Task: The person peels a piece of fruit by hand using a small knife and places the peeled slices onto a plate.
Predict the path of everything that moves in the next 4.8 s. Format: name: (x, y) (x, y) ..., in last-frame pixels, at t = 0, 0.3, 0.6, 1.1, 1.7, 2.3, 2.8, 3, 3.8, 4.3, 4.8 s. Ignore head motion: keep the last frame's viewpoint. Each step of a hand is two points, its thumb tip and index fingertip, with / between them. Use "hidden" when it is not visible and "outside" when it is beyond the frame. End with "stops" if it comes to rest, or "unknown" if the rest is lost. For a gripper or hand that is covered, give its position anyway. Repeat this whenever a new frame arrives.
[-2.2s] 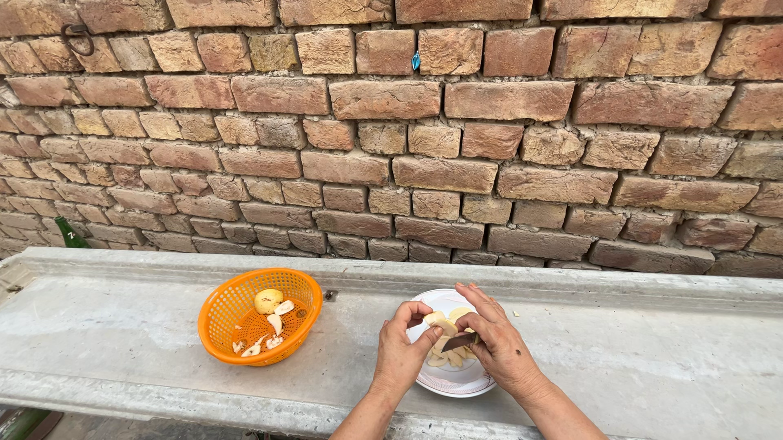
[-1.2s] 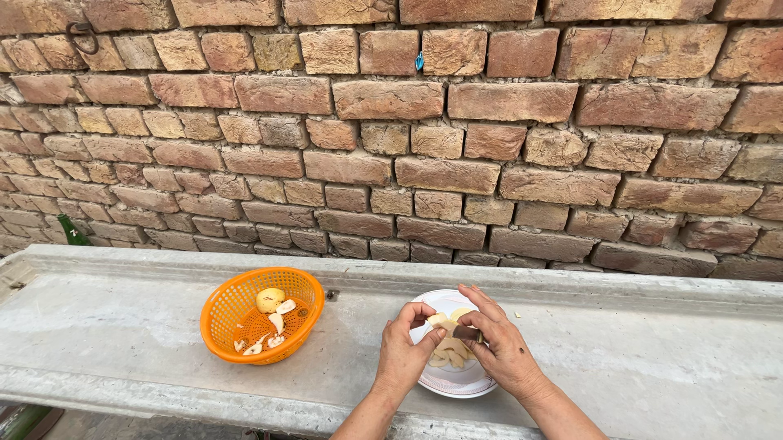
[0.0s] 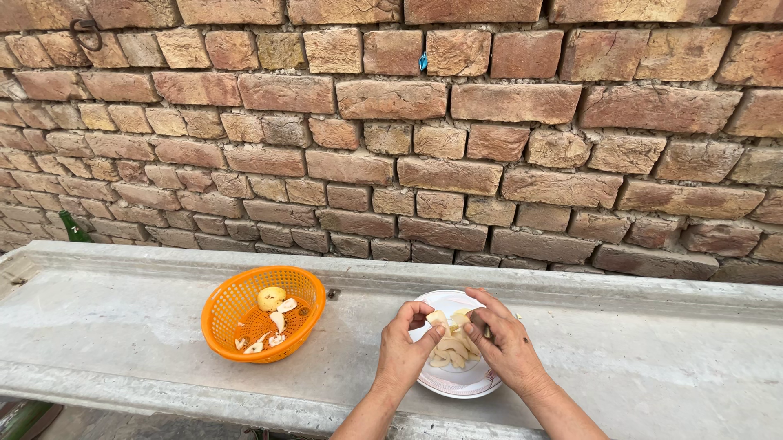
small knife: (480, 324) (472, 324) (464, 332) (482, 322) (496, 314) (495, 311) (496, 311) (496, 312) (491, 325) (479, 316) (463, 327)
peeled fruit wedge: (437, 319) (436, 317) (436, 316) (432, 316) (430, 318) (418, 333) (425, 325) (426, 324) (425, 321) (427, 316) (431, 324)
right hand: (466, 327)/(467, 319) (472, 331)/(471, 324) (476, 347)/(471, 330) (478, 330)/(474, 314) (496, 317)/(488, 299) (499, 314)/(492, 295) (500, 314)/(493, 296) (500, 319)/(494, 297) (489, 322)/(486, 301) (475, 323)/(476, 300) (467, 339)/(466, 312)

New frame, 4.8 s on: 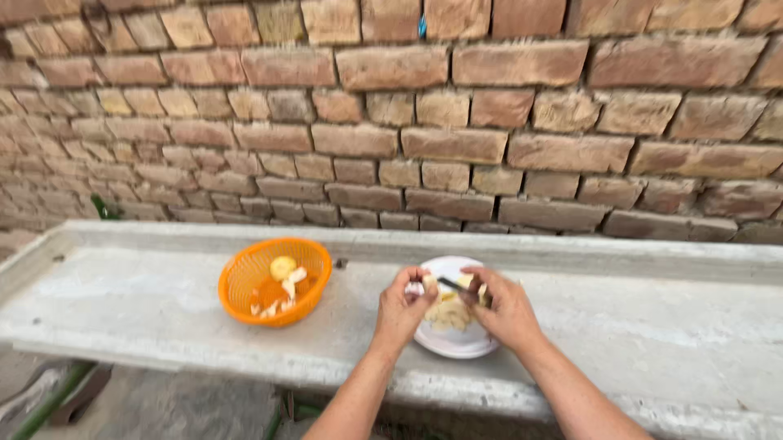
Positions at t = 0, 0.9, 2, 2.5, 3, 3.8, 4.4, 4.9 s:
small knife: (460, 287) (463, 274) (470, 260) (463, 263) (463, 271) stops
peeled fruit wedge: (429, 285) (459, 293) (443, 283) (443, 281) (449, 283) (453, 287) stops
left hand: (436, 288)/(428, 276) (463, 322)/(456, 272) (453, 303)/(439, 264) (451, 299)/(439, 263) (452, 303)/(445, 266) (451, 306)/(452, 269) (453, 308)/(455, 274) (453, 305)/(456, 274)
right hand: (464, 298)/(463, 272) (457, 291)/(457, 285) (478, 265)/(478, 274) (467, 276)/(470, 276) (456, 295)/(465, 290) (454, 306)/(473, 295) (453, 314)/(472, 297) (451, 316)/(471, 298)

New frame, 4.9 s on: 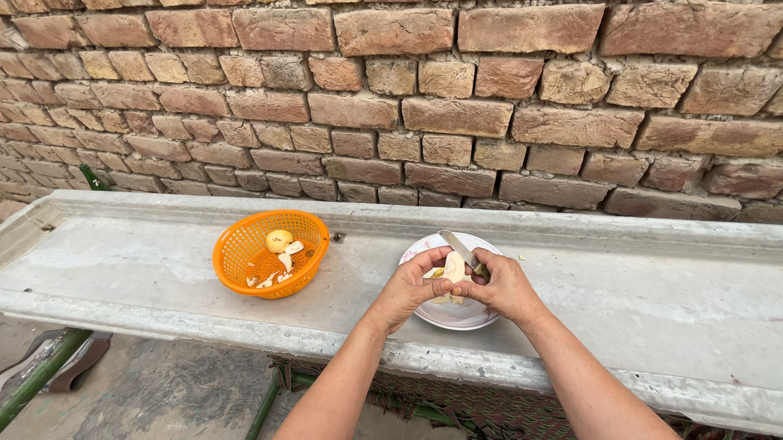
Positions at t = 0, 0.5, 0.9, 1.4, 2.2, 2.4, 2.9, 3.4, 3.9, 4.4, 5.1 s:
small knife: (462, 251) (460, 236) (462, 234) (489, 225) (481, 263) (478, 269) (479, 273) (477, 259) (473, 268) (467, 278) (472, 252)
peeled fruit wedge: (454, 268) (453, 251) (455, 249) (386, 216) (402, 221) stops
left hand: (452, 282)/(454, 251) (450, 265)/(452, 236) (451, 263)/(455, 236) (389, 221)/(380, 210) (409, 229)/(394, 211) stops
right hand: (449, 294)/(469, 276) (450, 275)/(470, 254) (454, 273)/(473, 252) (500, 236)/(507, 234) (484, 271)/(481, 266) (482, 278)/(485, 273) (491, 282)/(490, 276) (494, 268)/(492, 267) (491, 276)/(490, 272) (489, 288)/(488, 283) (486, 264)/(487, 263)

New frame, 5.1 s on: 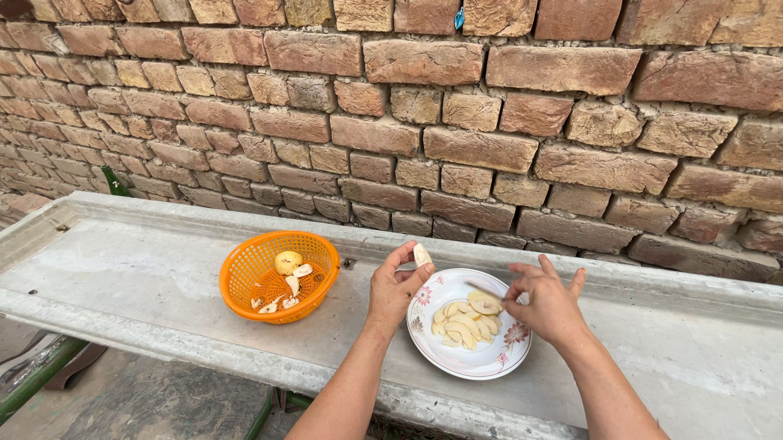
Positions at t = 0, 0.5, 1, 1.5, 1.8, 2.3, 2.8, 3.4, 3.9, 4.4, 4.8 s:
small knife: (491, 293) (490, 261) (478, 278) (478, 278) (477, 279) (478, 279) (477, 281) stops
peeled fruit wedge: (422, 255) (442, 266) (456, 280) (466, 292) stops
left hand: (431, 267)/(415, 243) (448, 284)/(437, 249) (459, 297)/(453, 257) (462, 309)/(464, 274) (464, 311)/(467, 277) (465, 310)/(467, 278) (466, 312)/(468, 281) stops
right hand: (505, 308)/(507, 307) (495, 279)/(497, 279) (464, 311)/(484, 298) (462, 316)/(489, 304) (463, 319)/(487, 305) (463, 322)/(487, 307) (462, 324)/(488, 308) (461, 322)/(490, 314) stops

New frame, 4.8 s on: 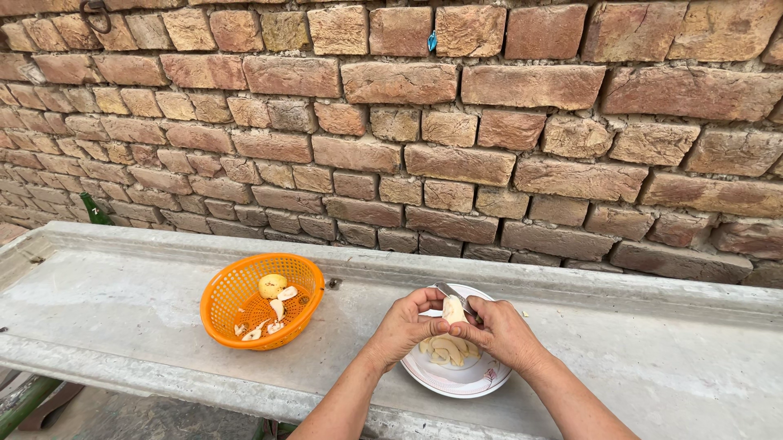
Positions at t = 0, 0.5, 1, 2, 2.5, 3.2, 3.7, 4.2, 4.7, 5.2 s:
left hand: (449, 324)/(449, 299) (450, 322)/(446, 299) (450, 321)/(444, 297) (451, 322)/(444, 294) (444, 313)/(445, 290) stops
right hand: (446, 332)/(475, 328) (447, 328)/(475, 331) (448, 327)/(468, 329) (447, 325)/(468, 329) (441, 339)/(467, 330) (441, 328)/(468, 334) (443, 321)/(467, 334) (444, 320)/(460, 336) stops

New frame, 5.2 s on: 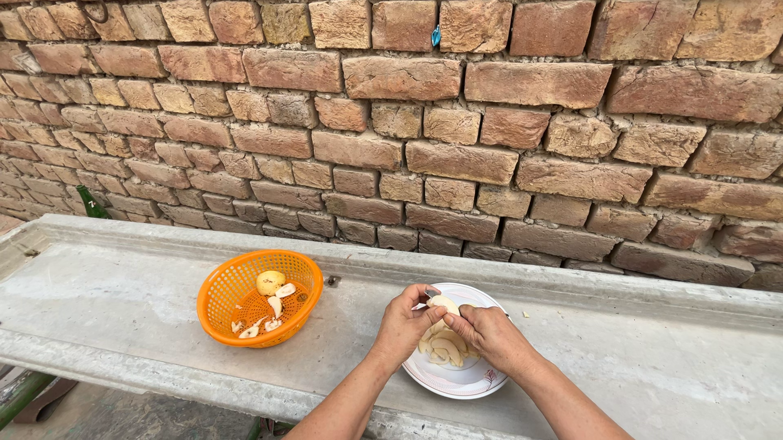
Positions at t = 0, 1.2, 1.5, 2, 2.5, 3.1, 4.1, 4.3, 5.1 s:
small knife: (445, 304) (447, 308) (449, 310) (455, 295) (462, 300) (465, 305) (469, 306) (467, 303) (459, 296)
peeled fruit wedge: (443, 306) (442, 302) (442, 305) (438, 303) (436, 302) (436, 301) (445, 324) (447, 325) (440, 306)
left hand: (444, 308)/(440, 295) (440, 306)/(436, 287) (438, 306)/(436, 286) (437, 306)/(431, 284) (435, 303)/(429, 283) (436, 303)/(430, 283) (450, 329)/(452, 304) (448, 327)/(451, 301) (439, 306)/(437, 288)
right hand: (445, 317)/(463, 339) (461, 297)/(456, 328) (465, 295)/(463, 325) (473, 292)/(476, 311) (467, 303)/(475, 313) (464, 310)/(477, 316) (469, 313)/(473, 310) (470, 311)/(474, 310) (459, 308)/(463, 306)

